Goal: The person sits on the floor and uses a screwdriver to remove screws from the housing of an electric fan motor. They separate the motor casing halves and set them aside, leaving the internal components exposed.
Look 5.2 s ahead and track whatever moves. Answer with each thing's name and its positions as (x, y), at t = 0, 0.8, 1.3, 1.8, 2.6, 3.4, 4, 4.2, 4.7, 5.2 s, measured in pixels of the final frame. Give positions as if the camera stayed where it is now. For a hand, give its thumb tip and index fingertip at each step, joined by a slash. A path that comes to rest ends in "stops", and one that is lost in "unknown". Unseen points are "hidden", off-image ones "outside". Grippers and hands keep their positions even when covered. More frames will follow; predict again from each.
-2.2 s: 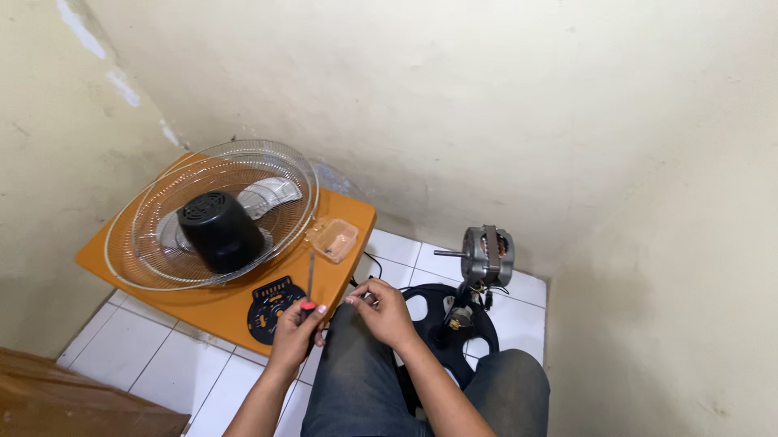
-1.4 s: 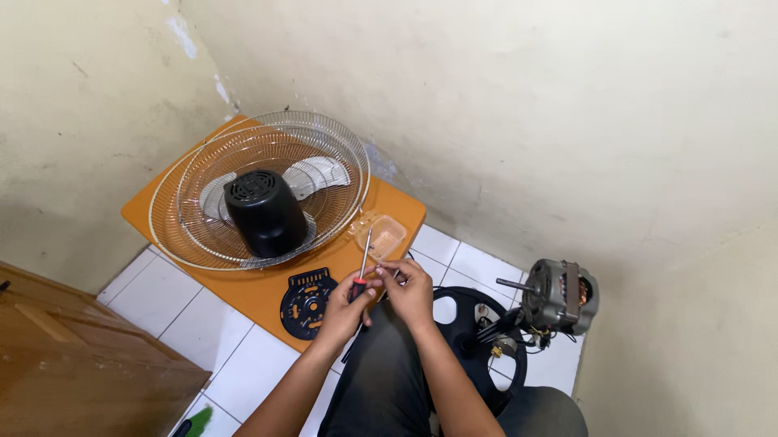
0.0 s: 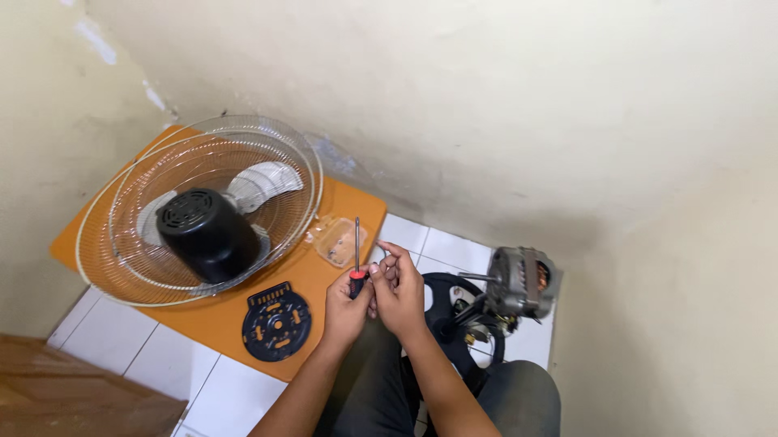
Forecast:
red and black screwdriver: (357, 268) (482, 311) (491, 301) (486, 295) (524, 316) (525, 316) (492, 313) (473, 311) (412, 281) (371, 277)
small metal screw: hidden hidden hidden hidden hidden hidden (507, 319) (500, 321) (450, 294) (413, 281)
left hand: (373, 277)/(379, 270) (494, 322)/(504, 299) (486, 313)/(500, 293) (483, 308)/(495, 286) (525, 318)/(537, 306) (516, 320)/(522, 308) (497, 319)/(493, 313) (487, 318)/(483, 309) (438, 295)/(438, 286) (401, 289)/(403, 274)
right hand: (373, 268)/(378, 245) (533, 279)/(519, 271) (539, 267)/(528, 255) (559, 274)/(529, 252) (569, 271)/(537, 260) (562, 274)/(534, 260) (540, 279)/(537, 264) (540, 280)/(538, 269) (473, 309)/(476, 289) (418, 284)/(419, 278)

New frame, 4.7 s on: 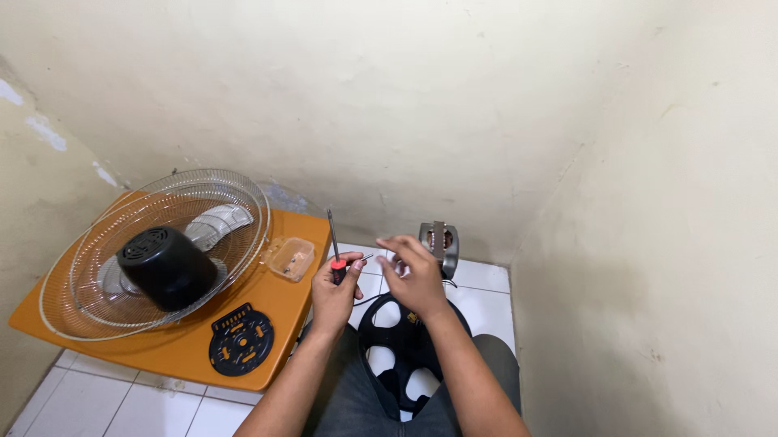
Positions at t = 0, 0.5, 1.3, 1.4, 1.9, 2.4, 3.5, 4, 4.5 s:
red and black screwdriver: (338, 256) (305, 259) (270, 274) (271, 275) (273, 267) (281, 262) (358, 258) (404, 248) (405, 248)
small metal screw: (367, 257) (338, 253) (295, 258) (293, 258) (292, 258) (305, 250) (294, 261) stops
left hand: (359, 262)/(361, 258) (330, 264)/(333, 254) (292, 278)/(291, 261) (291, 280)/(290, 262) (288, 274)/(289, 266) (295, 264)/(296, 260) (372, 265)/(374, 253) (414, 258)/(416, 241) (413, 258)/(416, 242)
right hand: (381, 261)/(379, 244) (343, 258)/(344, 253) (296, 261)/(296, 255) (295, 261)/(295, 254) (292, 256)/(295, 252) (305, 248)/(309, 245) (370, 237)/(371, 229) (443, 220)/(434, 213) (456, 219)/(438, 217)

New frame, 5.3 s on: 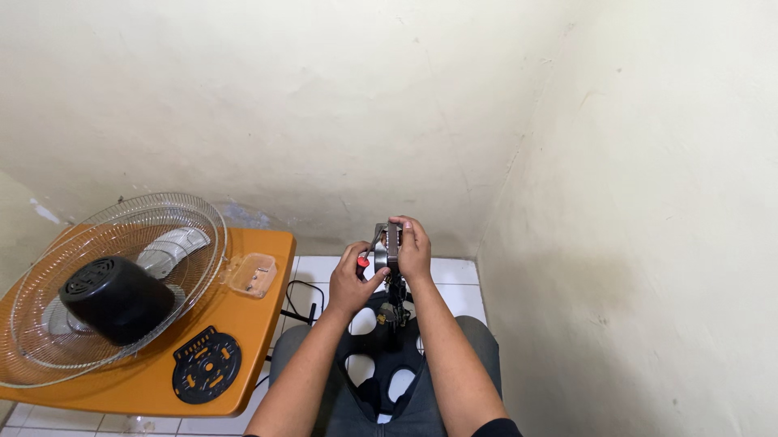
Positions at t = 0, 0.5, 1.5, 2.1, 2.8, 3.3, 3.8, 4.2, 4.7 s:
red and black screwdriver: (366, 256) (365, 262) (373, 280) (394, 303) (354, 286) (370, 282) (380, 270) (453, 242) (459, 249)
left hand: (390, 270)/(371, 248) (389, 274)/(369, 249) (387, 287)/(375, 278) (407, 308)/(405, 301) (354, 299)/(354, 281) (383, 295)/(377, 280) (389, 289)/(381, 278) (370, 242)/(381, 234) (386, 241)/(389, 237)
right hand: (408, 222)/(393, 221) (410, 224)/(394, 223) (406, 220)/(392, 223) (391, 224)/(398, 229) (372, 245)/(383, 228) (393, 251)/(365, 243) (373, 266)/(365, 260) (430, 239)/(426, 232) (431, 252)/(433, 252)

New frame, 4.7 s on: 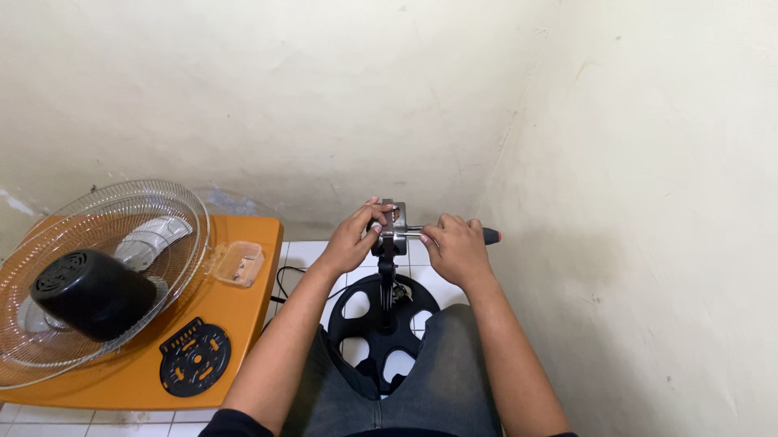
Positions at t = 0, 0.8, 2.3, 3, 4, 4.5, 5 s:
left hand: (377, 228)/(381, 223) (377, 229)/(381, 225) (385, 243)/(379, 235) (380, 243)/(376, 233) (380, 241)/(377, 234) (384, 242)/(381, 231) (382, 236)/(382, 235)
right hand: (424, 237)/(425, 237) (421, 238)/(422, 237) (437, 232)/(427, 235) (437, 238)/(437, 238) (438, 239)/(440, 238) (458, 241)/(449, 226) (453, 246)/(453, 221)

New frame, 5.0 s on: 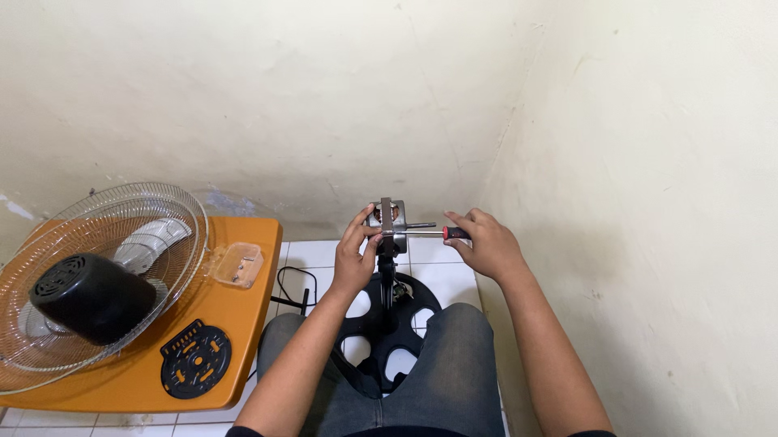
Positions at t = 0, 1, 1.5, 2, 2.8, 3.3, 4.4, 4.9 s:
right hand: (451, 245)/(450, 220) (453, 237)/(448, 224) (456, 239)/(459, 213) (455, 249)/(464, 233) (458, 238)/(462, 227) (460, 241)/(462, 223) (459, 241)/(461, 229) (457, 243)/(460, 216)

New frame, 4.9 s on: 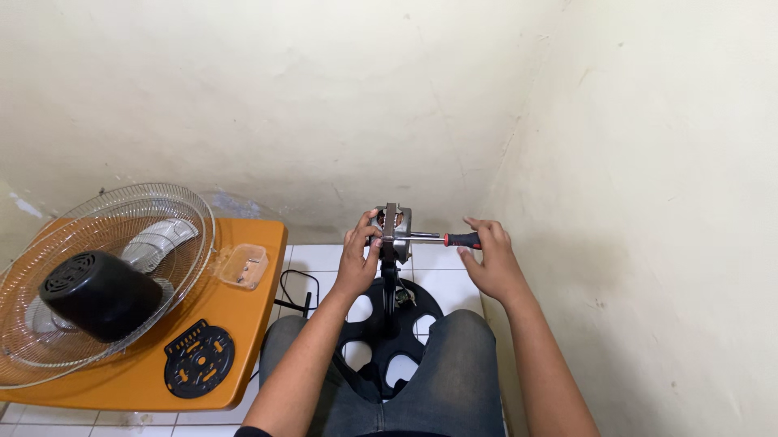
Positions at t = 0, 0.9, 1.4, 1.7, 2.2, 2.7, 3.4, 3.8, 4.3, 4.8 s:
right hand: (462, 249)/(466, 222) (463, 258)/(468, 238) (463, 254)/(471, 235) (466, 250)/(472, 238) (466, 250)/(473, 237) (458, 251)/(462, 239) (460, 252)/(463, 239) (461, 249)/(461, 233) (460, 250)/(462, 230) (463, 245)/(475, 220)

